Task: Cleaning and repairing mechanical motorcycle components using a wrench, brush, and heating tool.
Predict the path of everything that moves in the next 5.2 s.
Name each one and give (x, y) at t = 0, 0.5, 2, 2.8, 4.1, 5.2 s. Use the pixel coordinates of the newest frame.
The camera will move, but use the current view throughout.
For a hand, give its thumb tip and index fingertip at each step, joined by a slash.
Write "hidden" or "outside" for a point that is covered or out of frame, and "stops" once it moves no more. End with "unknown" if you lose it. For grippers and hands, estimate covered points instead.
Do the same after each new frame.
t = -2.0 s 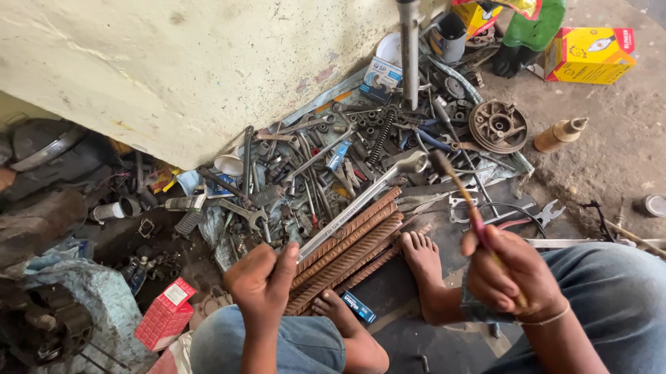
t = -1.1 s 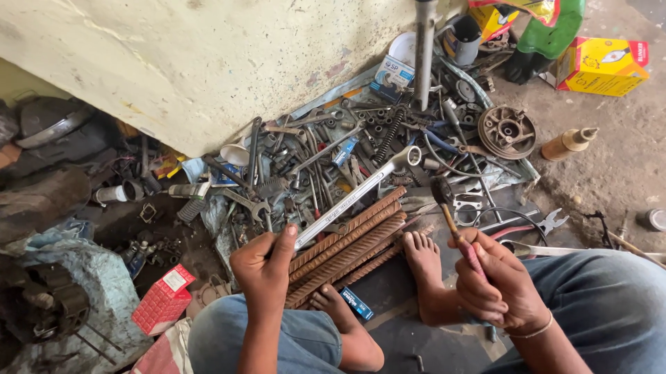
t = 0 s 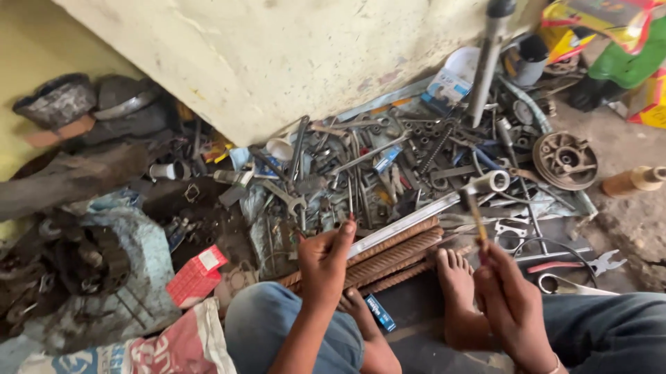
long silver ring wrench: (408, 221) (406, 220) (422, 218) (422, 214) (414, 213) (412, 213)
dirty pink and yellow toothbrush: (486, 255) (467, 237) (490, 229) (494, 234) (487, 236) (487, 233)
left hand: (346, 226)/(338, 263) (327, 238)/(369, 261) (384, 248)/(380, 272) (378, 243)/(372, 268) stops
right hand: (482, 274)/(482, 246) (463, 260)/(469, 225) (485, 245)/(479, 225) (503, 240)/(474, 237) (490, 248)/(487, 220) (491, 249)/(488, 222)

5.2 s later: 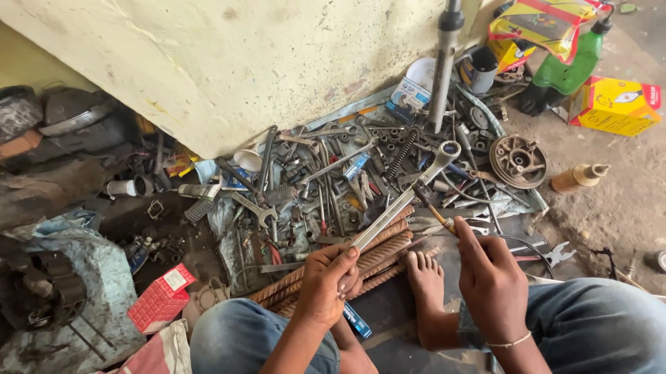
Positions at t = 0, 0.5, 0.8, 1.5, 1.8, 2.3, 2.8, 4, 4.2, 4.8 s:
long silver ring wrench: (387, 216) (387, 216) (389, 219) (395, 222) (390, 223) (403, 244) (405, 252) (392, 225) (392, 219) (385, 220)
dirty pink and yellow toothbrush: (458, 231) (443, 240) (446, 236) (461, 236) (457, 233) (477, 266) (479, 267) (463, 234) (415, 266) (423, 258)
left hand: (351, 249)/(349, 270) (351, 248)/(358, 259) (354, 250)/(349, 272) (350, 266)/(346, 282) (351, 262)/(343, 281) (327, 292)/(332, 296) (332, 301)/(337, 299) (346, 269)/(340, 281) (341, 264)/(333, 279) (343, 260)/(341, 274)
right hand: (463, 246)/(458, 220) (446, 256)/(444, 230) (452, 250)/(451, 230) (460, 247)/(463, 222) (457, 247)/(459, 222) (477, 260)/(479, 239) (481, 261)/(486, 239) (462, 257)/(468, 231) (414, 277)/(420, 243) (416, 274)/(419, 253)

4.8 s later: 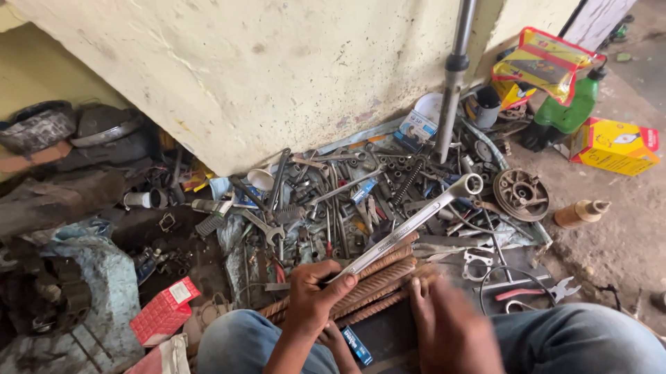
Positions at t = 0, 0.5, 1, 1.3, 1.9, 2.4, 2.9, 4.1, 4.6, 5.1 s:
long silver ring wrench: (392, 239) (406, 230) (410, 216) (409, 222) (418, 222) (425, 224) (391, 250) hidden hidden hidden
dirty pink and yellow toothbrush: (429, 278) (453, 264) (414, 309) (414, 304) (452, 278) (450, 289) (435, 282) (445, 301) (437, 305) (428, 304)
left hand: (351, 276)/(348, 291) (336, 263)/(354, 317) (344, 252)/(360, 284) (345, 255)/(361, 282) (349, 255)/(363, 281) (355, 253)/(366, 277) (379, 245)/(363, 265) (390, 252)/(405, 234) (395, 282)/(386, 238) (391, 281)/(387, 233)
right hand: (422, 294)/(425, 273) (453, 280)/(453, 258) (428, 315)/(409, 310) (436, 320)/(410, 304) (468, 296)/(441, 274) (462, 308)/(443, 290) (446, 303)/(431, 277) (462, 306)/(435, 314) (454, 310)/(426, 316) (437, 329)/(428, 302)

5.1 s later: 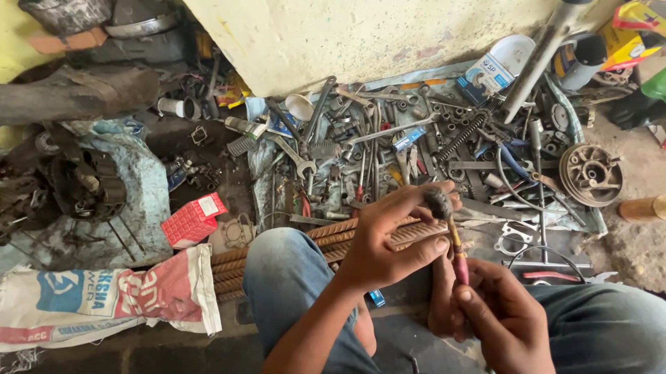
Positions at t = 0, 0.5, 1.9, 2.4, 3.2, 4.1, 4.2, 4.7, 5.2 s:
dirty pink and yellow toothbrush: (461, 269) (467, 268) (472, 275) (472, 273) (471, 273) (472, 278) (472, 275) (456, 276) (458, 279)
left hand: (441, 239)/(449, 187) (419, 226)/(435, 200) (422, 228)/(431, 218) (425, 230)/(431, 218) (428, 233)/(432, 218) (441, 254)/(442, 215) (444, 253)/(447, 201) (440, 233)/(430, 181) (435, 228)/(431, 186)
right hand: (465, 295)/(460, 267) (468, 294)/(468, 269) (473, 293)/(478, 270) (472, 292)/(479, 269) (468, 293)/(479, 271) (474, 298)/(470, 281) (474, 300)/(470, 280) (453, 303)/(448, 278) (447, 300)/(466, 274)

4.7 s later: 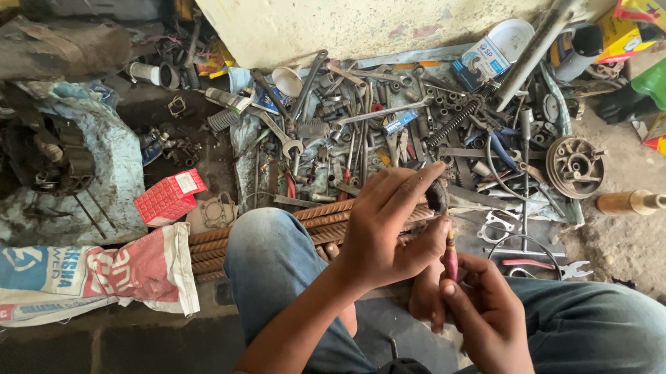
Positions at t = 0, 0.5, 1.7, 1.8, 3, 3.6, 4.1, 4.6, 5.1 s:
dirty pink and yellow toothbrush: (451, 262) (453, 264) (451, 273) (451, 273) (473, 273) (459, 281) (456, 282) (452, 289) (451, 273)
left hand: (445, 219)/(438, 164) (440, 214)/(439, 169) (450, 215)/(442, 172) (449, 215)/(441, 171) (446, 214)/(440, 176) (450, 217)/(443, 185) (449, 219)/(442, 185) (455, 225)/(450, 188) (451, 230)/(453, 210)
right hand: (448, 288)/(443, 263) (441, 285)/(461, 260) (431, 303)/(455, 272) (431, 304)/(455, 273) (491, 295)/(454, 280) (469, 303)/(443, 282) (460, 305)/(440, 281) (447, 313)/(431, 283) (425, 322)/(426, 299)

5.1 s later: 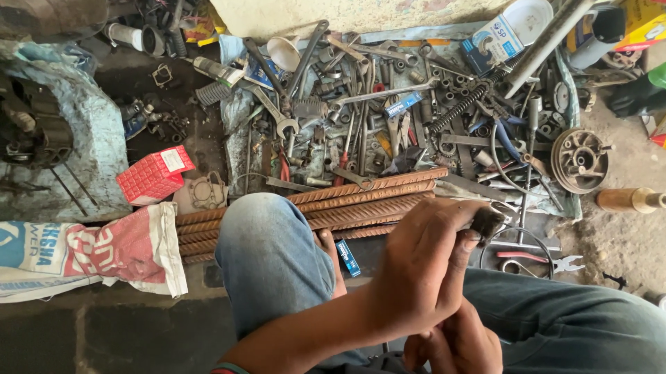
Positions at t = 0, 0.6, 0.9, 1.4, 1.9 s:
dirty pink and yellow toothbrush: (460, 275) (467, 278) (465, 277) (460, 289) (470, 291)
left hand: (471, 235)/(476, 213) (471, 236)/(473, 235) (472, 237)/(470, 241) (474, 244)/(473, 248) (472, 251)/(474, 251)
right hand: (425, 319)/(427, 296) (420, 315)/(436, 288) (424, 312)/(444, 287) (442, 290)/(466, 275) (458, 283)/(486, 265)

